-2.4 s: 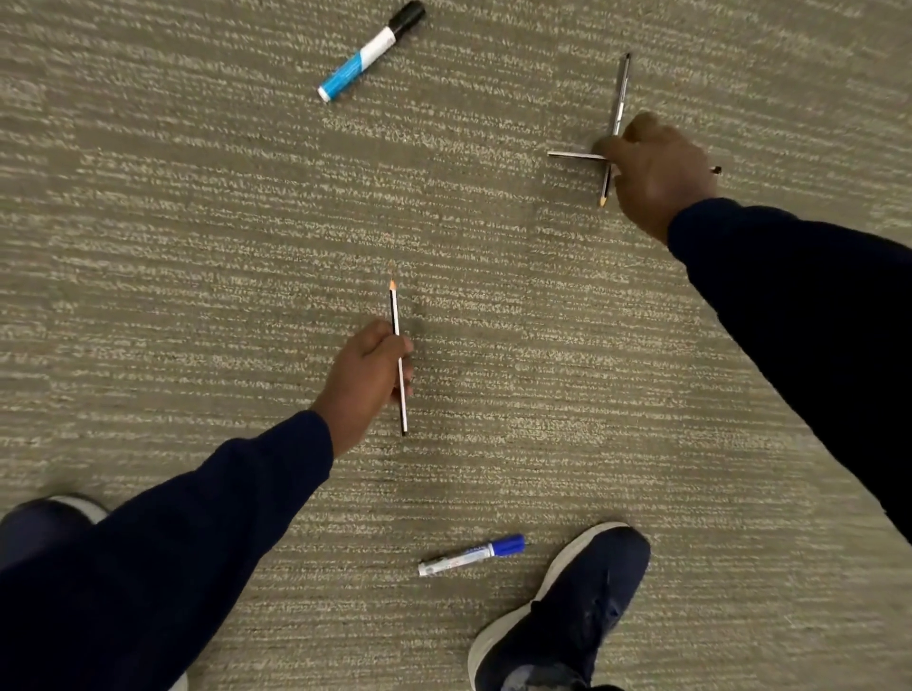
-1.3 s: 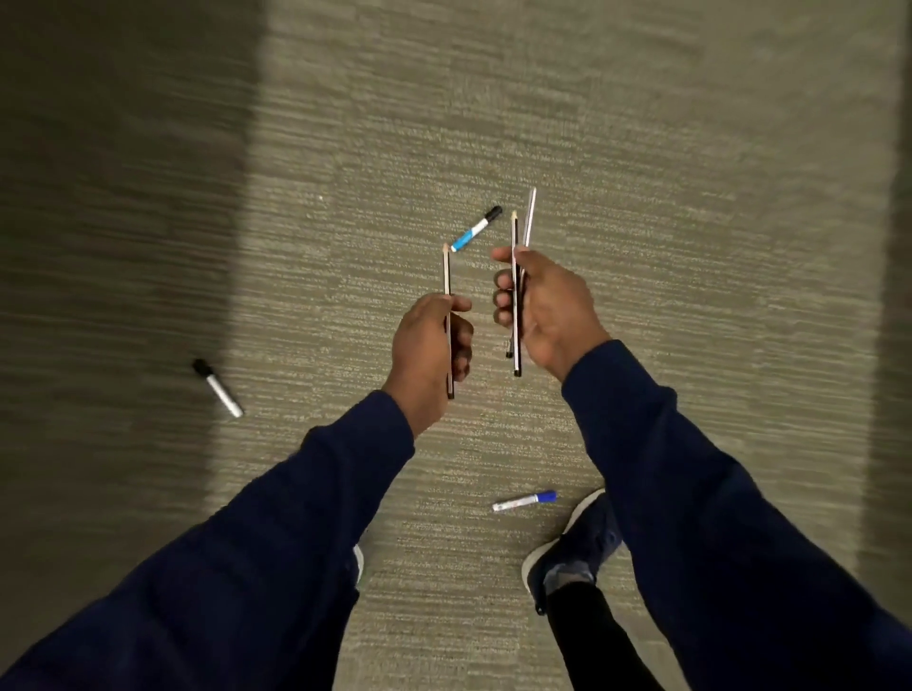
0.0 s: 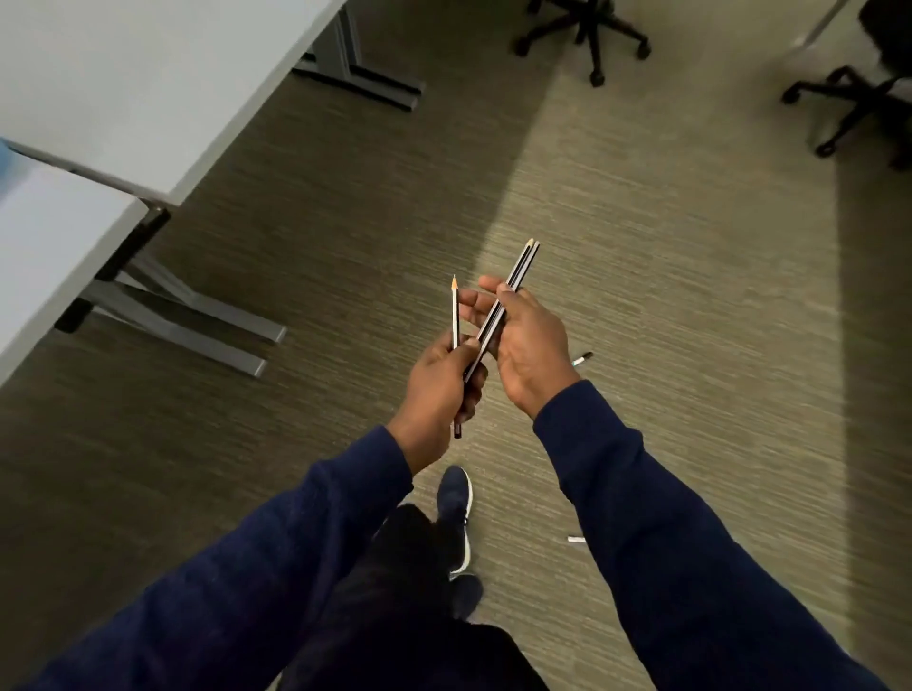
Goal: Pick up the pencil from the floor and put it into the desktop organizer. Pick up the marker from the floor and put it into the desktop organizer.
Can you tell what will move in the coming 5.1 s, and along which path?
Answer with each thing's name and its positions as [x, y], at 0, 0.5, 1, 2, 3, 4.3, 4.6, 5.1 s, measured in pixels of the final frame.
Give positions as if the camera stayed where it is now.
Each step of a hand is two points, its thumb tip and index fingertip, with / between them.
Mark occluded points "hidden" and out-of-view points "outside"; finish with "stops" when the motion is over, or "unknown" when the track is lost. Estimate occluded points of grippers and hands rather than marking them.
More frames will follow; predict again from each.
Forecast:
black and white striped pencil: [456, 356] [169, 378] outside outside outside hidden hidden hidden
pair of striped pencils: [502, 309] [297, 292] outside outside outside hidden hidden hidden
left hand: [473, 341]/[488, 346] [172, 357]/[210, 356] outside outside outside [399, 447]/[397, 435] [432, 423]/[429, 415] [462, 413]/[453, 409]
right hand: [501, 289]/[479, 284] [277, 261]/[252, 260] outside outside outside [533, 526]/[514, 532] [556, 495]/[542, 508] [580, 469]/[573, 484]

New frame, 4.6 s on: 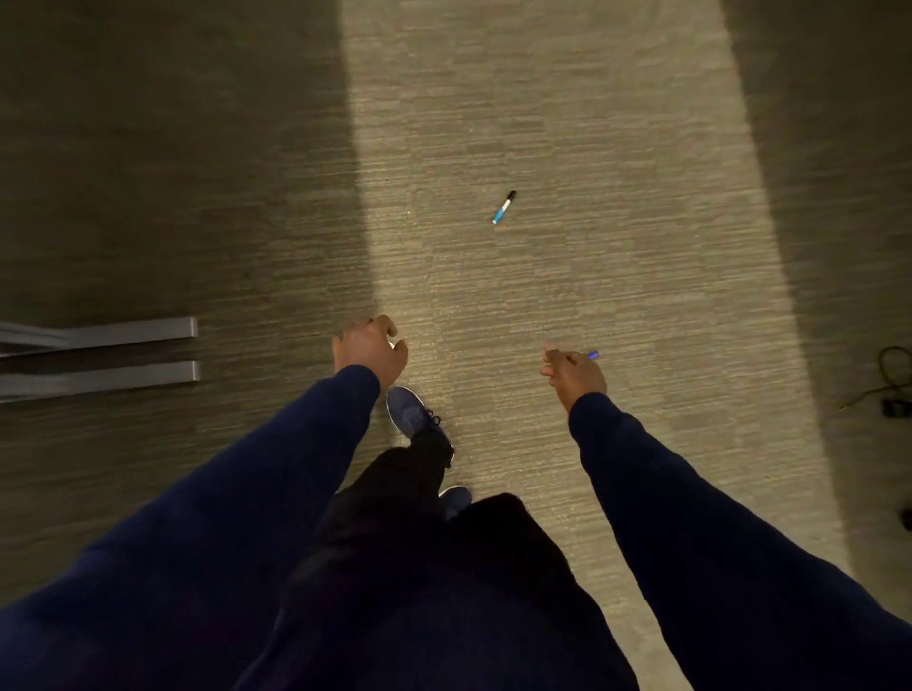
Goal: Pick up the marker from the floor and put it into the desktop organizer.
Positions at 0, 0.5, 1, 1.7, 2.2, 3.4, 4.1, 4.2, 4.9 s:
white marker with black cap: [379, 335] [379, 335] [379, 335] [383, 336] [434, 299] [449, 291] [405, 228] [389, 216] [128, 152]
white marker with blue cap: [587, 356] [587, 356] [587, 356] [576, 354] [501, 290] [455, 290] [415, 227] [397, 214] [149, 142]
turquoise and white marker with black cap: [503, 208] [503, 208] [503, 208] [503, 208] [503, 208] [500, 211] [424, 220] [407, 211] [190, 150]
left hand: [399, 342]/[392, 336] [422, 314]/[411, 314] [420, 328]/[407, 327] [385, 337]/[371, 330] [432, 295]/[433, 296] [455, 282]/[457, 284] [410, 216]/[419, 221] [393, 203]/[401, 207] [146, 120]/[145, 111]
right hand: [548, 348]/[541, 365] [553, 308]/[552, 325] [563, 333]/[571, 346] [568, 357]/[577, 363] [503, 296]/[500, 294] [494, 217]/[495, 217] [435, 222]/[427, 224] [416, 210]/[409, 213] [157, 143]/[178, 139]

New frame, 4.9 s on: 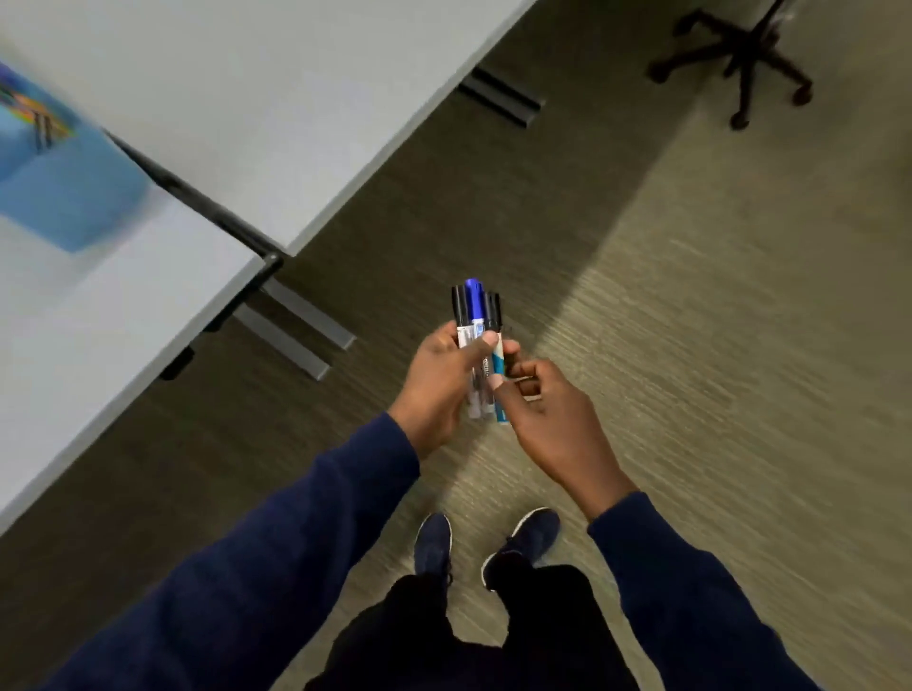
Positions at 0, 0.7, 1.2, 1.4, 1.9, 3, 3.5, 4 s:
white marker with black cap: [466, 349] [300, 289] outside outside outside outside outside outside
white marker with blue cap: [480, 345] [314, 277] outside outside outside outside outside outside
turquoise and white marker with black cap: [497, 359] [330, 276] outside outside outside outside outside outside
left hand: [493, 338]/[497, 331] [318, 251]/[339, 244] outside outside outside outside outside outside
right hand: [493, 372]/[505, 371] [309, 237]/[289, 236] [11, 83]/[5, 83] outside outside outside outside outside

